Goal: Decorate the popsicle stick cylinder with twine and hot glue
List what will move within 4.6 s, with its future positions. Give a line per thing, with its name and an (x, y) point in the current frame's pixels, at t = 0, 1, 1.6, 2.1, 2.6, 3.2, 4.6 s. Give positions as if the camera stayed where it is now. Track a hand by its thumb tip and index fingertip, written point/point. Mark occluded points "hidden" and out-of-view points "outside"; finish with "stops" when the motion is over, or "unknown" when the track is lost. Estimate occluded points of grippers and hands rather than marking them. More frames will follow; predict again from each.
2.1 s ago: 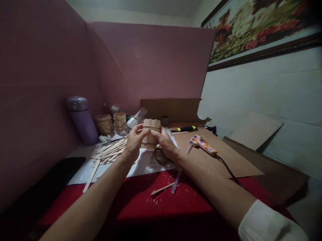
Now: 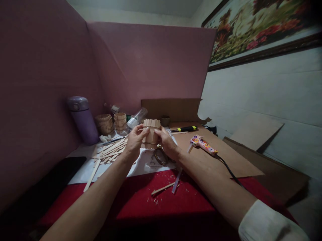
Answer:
left hand: (150, 128)/(146, 125) (152, 129)/(147, 129) (151, 129)/(148, 128) (151, 130)/(147, 128) (151, 129)/(148, 129) (150, 129)/(146, 128) (143, 127)/(147, 126)

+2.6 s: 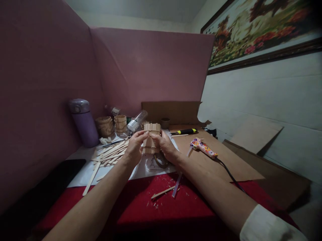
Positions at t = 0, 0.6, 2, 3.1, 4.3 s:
left hand: (151, 132)/(148, 131) (151, 132)/(147, 130) (143, 129)/(147, 129) (150, 132)/(142, 128) (150, 134)/(144, 131)
right hand: (152, 133)/(152, 130) (154, 133)/(152, 129) (159, 128)/(154, 131) (151, 133)/(152, 129) (150, 135)/(152, 132)

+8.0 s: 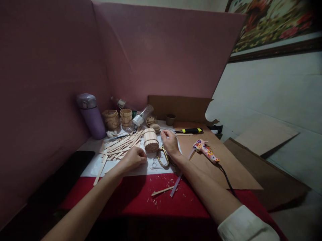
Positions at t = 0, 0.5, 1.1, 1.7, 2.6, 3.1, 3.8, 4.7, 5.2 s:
popsicle stick cylinder with twine bands: (150, 141) (150, 141) (151, 136) (149, 132) (152, 131) stops
left hand: (146, 160)/(146, 161) (140, 139)/(138, 145) (150, 132)/(146, 136) (148, 130)/(144, 126) (157, 135)/(161, 136) (156, 133)/(157, 134) (155, 133)/(157, 135) (144, 125)/(145, 132) (178, 138)/(180, 140)
right hand: (162, 132)/(160, 133) (162, 131)/(158, 137) (155, 136)/(153, 137) (162, 130)/(160, 129) (181, 121)/(164, 118) (173, 131)/(158, 117) (179, 123)/(152, 122) (187, 118)/(158, 117) (187, 120)/(165, 116)

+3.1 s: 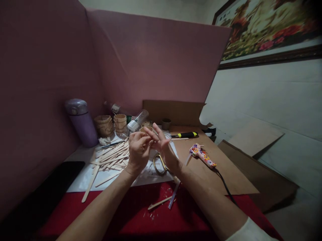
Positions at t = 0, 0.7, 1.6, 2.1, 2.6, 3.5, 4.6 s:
left hand: (152, 140)/(153, 141) (151, 140)/(153, 142) (139, 132)/(140, 140) (175, 145)/(177, 147) unknown
right hand: (169, 138)/(154, 123) (175, 129)/(148, 128) (183, 124)/(154, 123) (183, 125)/(161, 121) (189, 122)/(166, 119) (202, 123)/(184, 132) unknown

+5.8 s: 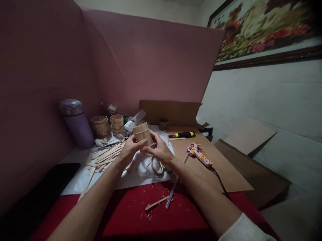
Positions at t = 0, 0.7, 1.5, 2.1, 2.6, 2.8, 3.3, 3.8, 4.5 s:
left hand: (147, 139)/(147, 134) (140, 133)/(145, 132) (136, 131)/(144, 130) (142, 133)/(142, 131) (143, 134)/(145, 130) (142, 133)/(141, 130) (144, 135)/(141, 129) (146, 137)/(143, 130) (143, 135)/(142, 131)
right hand: (143, 148)/(146, 132) (150, 143)/(147, 133) (156, 145)/(146, 137) (151, 142)/(144, 140) (154, 140)/(144, 140) (151, 141)/(144, 138) (148, 144)/(144, 138) (147, 145)/(146, 139) (151, 136)/(146, 139)

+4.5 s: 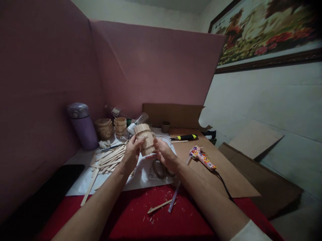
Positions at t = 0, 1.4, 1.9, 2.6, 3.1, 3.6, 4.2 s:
popsicle stick cylinder with twine bands: (145, 139) (132, 136) (142, 139) (140, 140) (144, 139) (145, 137) (139, 140)
left hand: (146, 137)/(145, 133) (131, 133)/(132, 129) (142, 136)/(144, 134) (136, 133)/(147, 133) (145, 137)/(143, 134) (138, 132)/(144, 131) (138, 133)/(139, 131)
right hand: (154, 138)/(149, 141) (215, 125)/(213, 129) (158, 134)/(158, 139) (188, 125)/(184, 133) (157, 136)/(160, 139) (148, 147)/(147, 141) (148, 145)/(148, 142)

